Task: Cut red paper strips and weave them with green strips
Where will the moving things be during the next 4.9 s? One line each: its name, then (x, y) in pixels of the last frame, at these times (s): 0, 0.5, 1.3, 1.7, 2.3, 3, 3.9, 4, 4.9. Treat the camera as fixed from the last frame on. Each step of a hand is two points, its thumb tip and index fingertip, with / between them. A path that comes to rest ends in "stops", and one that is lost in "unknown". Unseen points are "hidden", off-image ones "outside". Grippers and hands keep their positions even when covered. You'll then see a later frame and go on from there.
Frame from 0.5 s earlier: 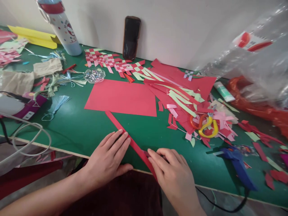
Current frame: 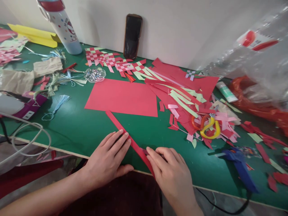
red paper strip: (134, 145) (134, 145) (134, 144) (136, 148) (135, 147) (135, 147) (139, 152) stops
craft knife: (148, 153) (148, 150) (144, 146) (149, 152) (148, 150) (146, 146) (147, 150) (147, 150) (146, 145)
right hand: (152, 155)/(147, 149) (152, 153)/(147, 147) (149, 147)/(145, 143) (154, 154)/(149, 149) (151, 151)/(147, 147) (150, 147)/(146, 143) (152, 152)/(148, 147) (152, 153)/(148, 147) (149, 147)/(145, 142)

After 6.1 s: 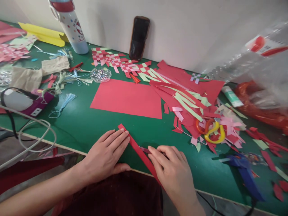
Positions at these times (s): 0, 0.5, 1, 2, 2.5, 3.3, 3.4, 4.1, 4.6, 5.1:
craft knife: (148, 151) (147, 149) (144, 147) (145, 145) (143, 143) (143, 146) (143, 146) (143, 143) stops
right hand: (151, 153)/(148, 148) (151, 151)/(147, 146) (148, 149)/(145, 144) (148, 147)/(145, 142) (146, 144)/(143, 140) (148, 148)/(144, 143) (147, 147)/(144, 143) (146, 145)/(143, 141) stops

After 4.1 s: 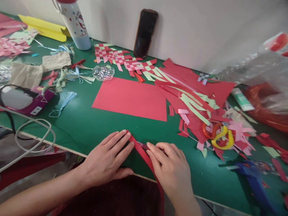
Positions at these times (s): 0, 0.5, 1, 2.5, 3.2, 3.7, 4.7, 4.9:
red paper strip: (151, 166) (152, 166) (149, 165) (147, 162) (146, 161) (150, 165) (144, 157) (145, 159)
craft knife: (146, 147) (147, 147) (144, 147) (141, 141) (140, 138) (155, 134) (168, 141) (168, 141)
left hand: (134, 169)/(133, 144) (133, 169)/(132, 141) (131, 170)/(130, 140) (131, 169)/(130, 140) (131, 168)/(130, 140) (132, 166)/(130, 139) (132, 142)/(131, 142) (132, 143)/(130, 146)
right hand: (150, 150)/(147, 145) (151, 149)/(148, 144) (148, 149)/(145, 144) (145, 143)/(143, 138) (144, 140)/(142, 136) (159, 138)/(158, 132) (145, 161)/(148, 150) (145, 161)/(148, 152)

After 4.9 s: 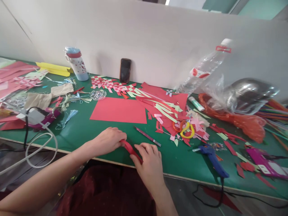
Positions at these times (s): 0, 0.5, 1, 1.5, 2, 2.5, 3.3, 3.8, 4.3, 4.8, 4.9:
red paper strip: (132, 152) (138, 151) (143, 142) (142, 135) (161, 105) (156, 101) (156, 86) (154, 72) (151, 95) (154, 88) (145, 101)
left hand: (122, 141)/(120, 144) (118, 126)/(119, 132) (114, 127)/(114, 133) (117, 117)/(120, 121) (127, 115)/(128, 107) (126, 121)/(128, 114) (127, 121)/(128, 114) (127, 122)/(128, 114) (127, 122)/(128, 114) (129, 113)/(129, 100) (130, 112)/(127, 96)
right hand: (133, 153)/(135, 147) (137, 154)/(134, 150) (169, 137)/(171, 128) (151, 142)/(146, 147) (168, 102)/(166, 109) (163, 97)/(165, 98) (160, 85)/(158, 86) (157, 76)/(156, 74) (157, 96)/(157, 95) (162, 90)/(159, 90) (151, 100)/(147, 99)

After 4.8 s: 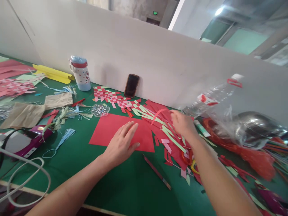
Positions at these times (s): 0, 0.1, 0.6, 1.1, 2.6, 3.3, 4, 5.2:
red paper strip: (162, 110) (153, 126) (141, 136) (134, 128) (144, 155) (145, 153) (147, 148) (152, 145)
left hand: (136, 141)/(137, 125) (139, 143)/(137, 122) (133, 140)/(139, 135) (132, 131)/(136, 132) (148, 151)/(149, 159) (148, 154)/(150, 156) (149, 154)/(150, 157) (148, 149)/(144, 161)
right hand: (172, 115)/(167, 114) (160, 125)/(155, 123) (149, 139)/(144, 137) (163, 160)/(159, 152) (151, 143)/(154, 154) (152, 141)/(154, 153) (151, 142)/(155, 152) (150, 144)/(146, 146)

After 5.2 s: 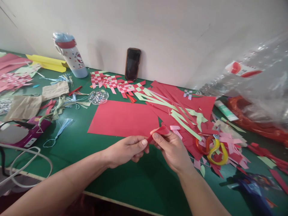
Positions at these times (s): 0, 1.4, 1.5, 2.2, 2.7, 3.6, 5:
red paper strip: (156, 134) (149, 128) (149, 128) (149, 128) (152, 131) (149, 137) (159, 127)
left hand: (150, 139)/(146, 152) (143, 137)/(136, 143) (143, 138)/(135, 143) (144, 136)/(135, 142) (146, 136)/(140, 148) unknown
right hand: (153, 133)/(150, 134) (146, 138)/(144, 137) (147, 138)/(146, 141) (163, 129)/(163, 142) (152, 136)/(148, 128) (155, 131)/(156, 138) (179, 121)/(178, 125)

